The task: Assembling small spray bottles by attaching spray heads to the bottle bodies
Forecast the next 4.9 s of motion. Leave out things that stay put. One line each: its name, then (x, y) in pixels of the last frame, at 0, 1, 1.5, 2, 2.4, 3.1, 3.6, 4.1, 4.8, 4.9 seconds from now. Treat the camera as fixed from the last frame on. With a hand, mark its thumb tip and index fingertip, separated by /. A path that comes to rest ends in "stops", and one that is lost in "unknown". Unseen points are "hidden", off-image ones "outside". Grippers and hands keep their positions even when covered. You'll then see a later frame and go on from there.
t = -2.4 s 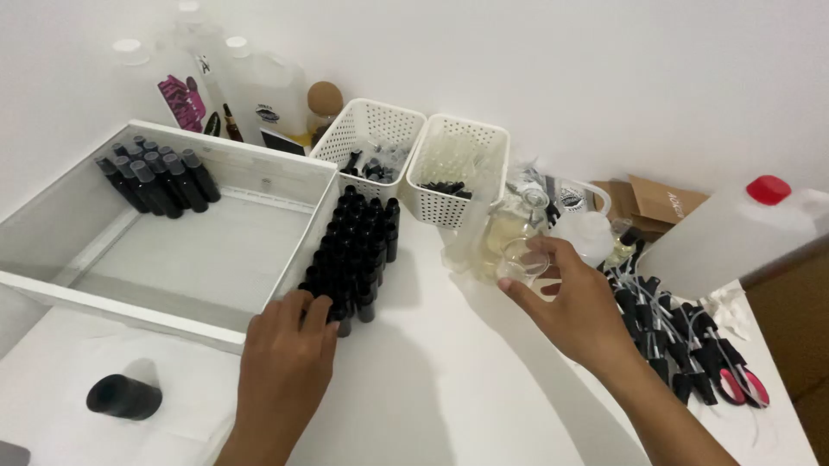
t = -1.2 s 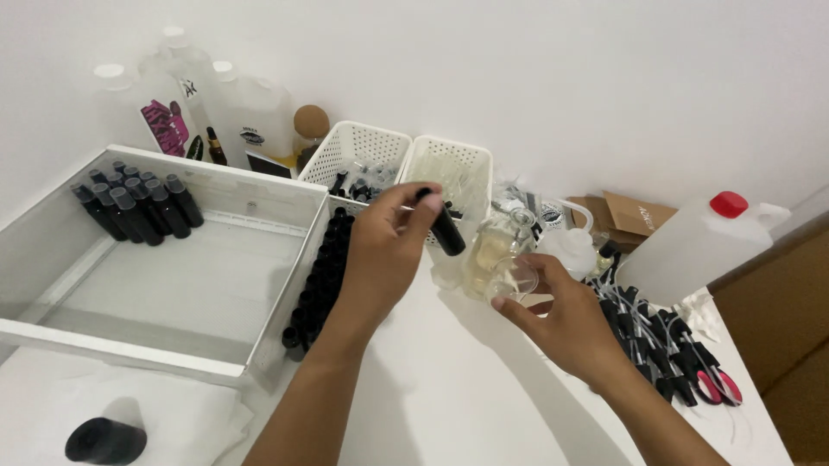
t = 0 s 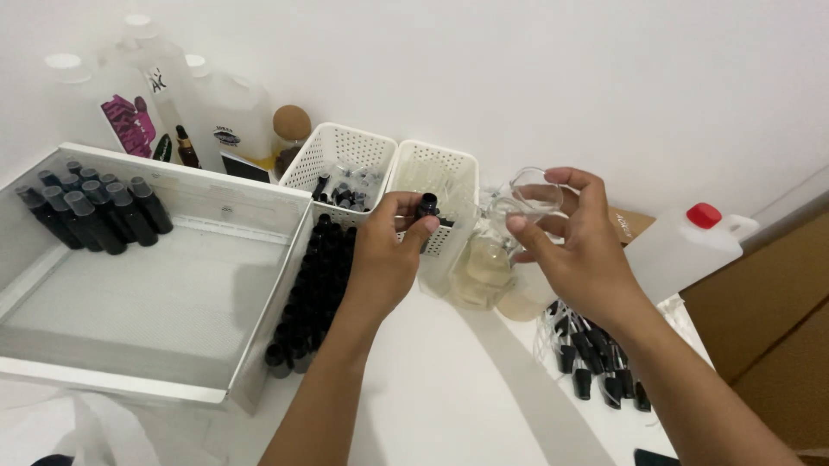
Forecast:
small black bottle body: (424, 223) (427, 220) (423, 219) (421, 217) (418, 217) (417, 216) (416, 215) (414, 214) stops
small glass beaker: (528, 205) (466, 185) (457, 184) (452, 181) (448, 179) (445, 178) (442, 176) (437, 176) (426, 178) (425, 178)
left hand: (435, 217)/(422, 202) (438, 221)/(436, 197) (434, 220)/(432, 199) (431, 218)/(429, 196) (428, 217)/(426, 194) (426, 216)/(424, 194) (425, 216)/(423, 194) stops
right hand: (516, 222)/(553, 178) (477, 205)/(470, 154) (473, 203)/(460, 153) (470, 198)/(456, 150) (466, 198)/(453, 151) (465, 197)/(448, 152) (467, 195)/(444, 154) (464, 194)/(439, 151) (459, 190)/(429, 152) (459, 189)/(425, 151)

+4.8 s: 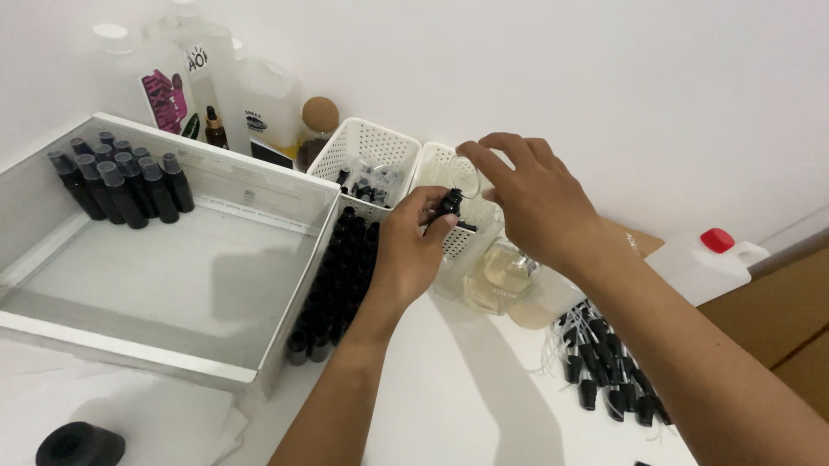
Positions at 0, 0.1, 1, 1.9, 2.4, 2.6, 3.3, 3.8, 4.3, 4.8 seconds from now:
small black bottle body: (442, 212) (441, 212) (440, 204) (436, 202) (439, 204) (448, 210) (463, 220) (448, 218) (445, 214) (437, 213)
small glass beaker: (471, 179) (470, 178) (532, 219) (511, 392) stops
black spray head with dip tube: hidden hidden hidden (621, 372) (664, 328) (662, 306) (555, 251) (485, 204) (476, 204) (467, 193)
left hand: (450, 215)/(449, 194) (450, 214)/(449, 193) (446, 207)/(441, 185) (441, 206)/(435, 182) (445, 210)/(441, 187) (456, 217)/(457, 193) (474, 228)/(481, 201) (467, 223)/(470, 199) (481, 219)/(469, 192) (470, 205)/(455, 176)
right hand: (495, 194)/(469, 155) (496, 193)/(465, 153) (514, 245)/(560, 193) (606, 365)/(613, 345) (662, 333)/(678, 321) (669, 310)/(683, 296) (565, 260)/(562, 236) (496, 199)/(477, 192) (467, 176)/(491, 216) (468, 182)/(481, 187)

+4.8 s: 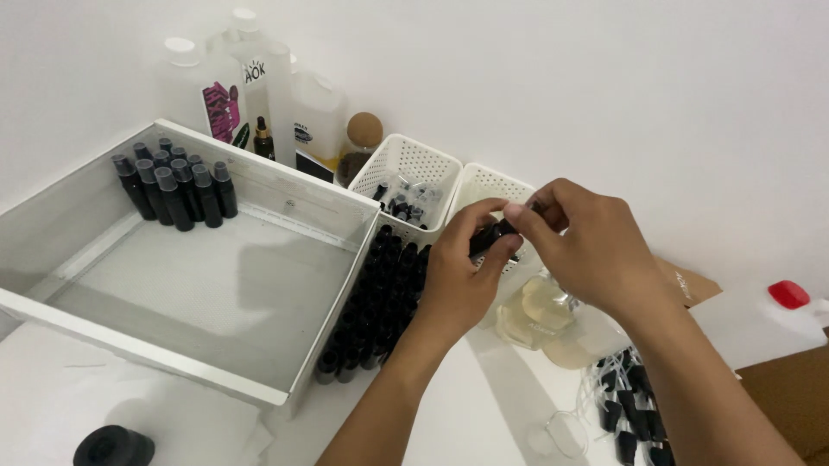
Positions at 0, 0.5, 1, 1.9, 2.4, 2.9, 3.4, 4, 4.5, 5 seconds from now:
small black bottle body: (483, 241) (484, 234) (499, 238) (486, 256) (479, 222) (517, 221) (625, 213) (668, 219) (666, 222) (626, 233)
black spray head with dip tube: (516, 221) (520, 202) (513, 199) (499, 193) (501, 190) (500, 171) (618, 162) (678, 163) (678, 167) (625, 186)
left hand: (520, 236)/(505, 203) (505, 223)/(505, 206) (486, 217)/(499, 215) (489, 235)/(503, 242) (498, 224)/(493, 219) (509, 217)/(518, 185) (469, 178)/(468, 171) (421, 202)/(422, 199) (461, 158)/(454, 150) (583, 170)/(587, 149)
right hand: (518, 211)/(531, 216) (503, 198)/(520, 213) (492, 208)/(506, 210) (491, 203)/(465, 210) (488, 204)/(470, 200) (522, 234)/(492, 203) (591, 241)/(587, 235) (614, 252)/(591, 237) (613, 247)/(582, 233) (582, 253)/(556, 243)

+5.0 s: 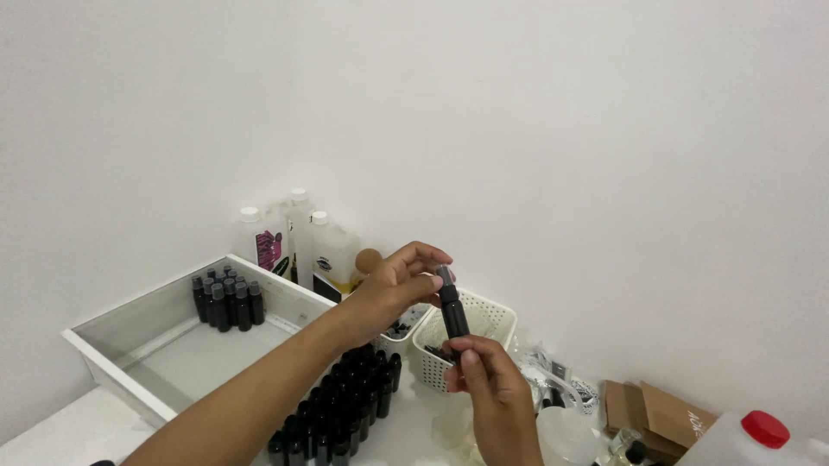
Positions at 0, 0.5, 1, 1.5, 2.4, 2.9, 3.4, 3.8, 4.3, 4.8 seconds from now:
small black bottle body: (456, 325) (410, 331) (292, 322) (225, 317) stops
black spray head with dip tube: (447, 287) (407, 299) hidden hidden (224, 303) stops
small clear spray cap: (444, 274) (409, 291) hidden hidden (225, 299) stops
glass bottle of yellowish liquid: (460, 434) (460, 434) (460, 434) (460, 434) (460, 434) (460, 434) (486, 422) (492, 434) (485, 452) (488, 450)
left hand: (440, 279)/(450, 265) (413, 274)/(422, 288) (293, 244)/(308, 260) (224, 309)/(230, 309) (355, 333)/(360, 314) (457, 445)/(456, 416) (444, 451)/(437, 435) (438, 447)/(438, 415) (435, 451)/(440, 423) (440, 454)/(441, 424)
right hand: (469, 354)/(452, 345) (445, 360)/(472, 338) (516, 364)/(529, 342) (540, 377)/(544, 355) (561, 373)/(563, 355) (606, 438)/(595, 451) (473, 438)/(519, 381) (481, 451)/(530, 424) outside/(520, 433) (459, 459)/(525, 412)

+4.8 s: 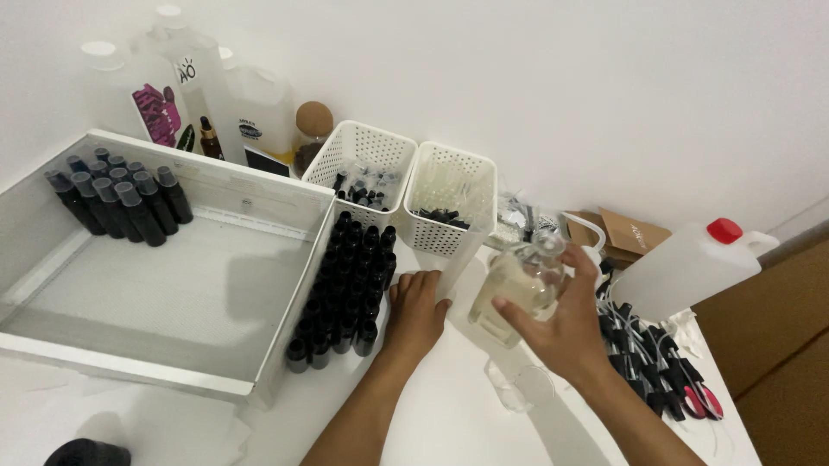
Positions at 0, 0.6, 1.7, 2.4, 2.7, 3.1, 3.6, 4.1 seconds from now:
glass bottle of yellowish liquid: (518, 293) (533, 288) (554, 283) stops
right hand: (495, 307)/(557, 253) (507, 299)/(511, 229) (525, 286)/(510, 214) stops

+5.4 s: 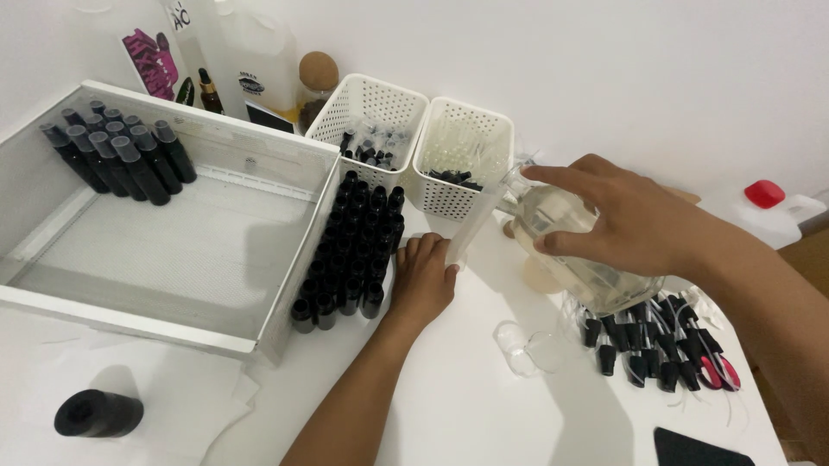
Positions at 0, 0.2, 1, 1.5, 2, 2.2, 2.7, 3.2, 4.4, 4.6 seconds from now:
glass bottle of yellowish liquid: (580, 245) (580, 244) (580, 243) (580, 244) (556, 248) (533, 255) (507, 241) stops
plastic squeeze wash bottle: (548, 269) (548, 269) (548, 269) (548, 269) (548, 269) (548, 269) (548, 269) (548, 269) (593, 263) (585, 269)
right hand: (544, 243)/(525, 173) (544, 245)/(526, 173) (543, 242)/(525, 173) (543, 242)/(526, 171) (533, 251)/(531, 176) (517, 264)/(530, 198) (499, 256)/(537, 202) (558, 247)/(574, 204) (570, 294)/(621, 250) (565, 302)/(609, 257)

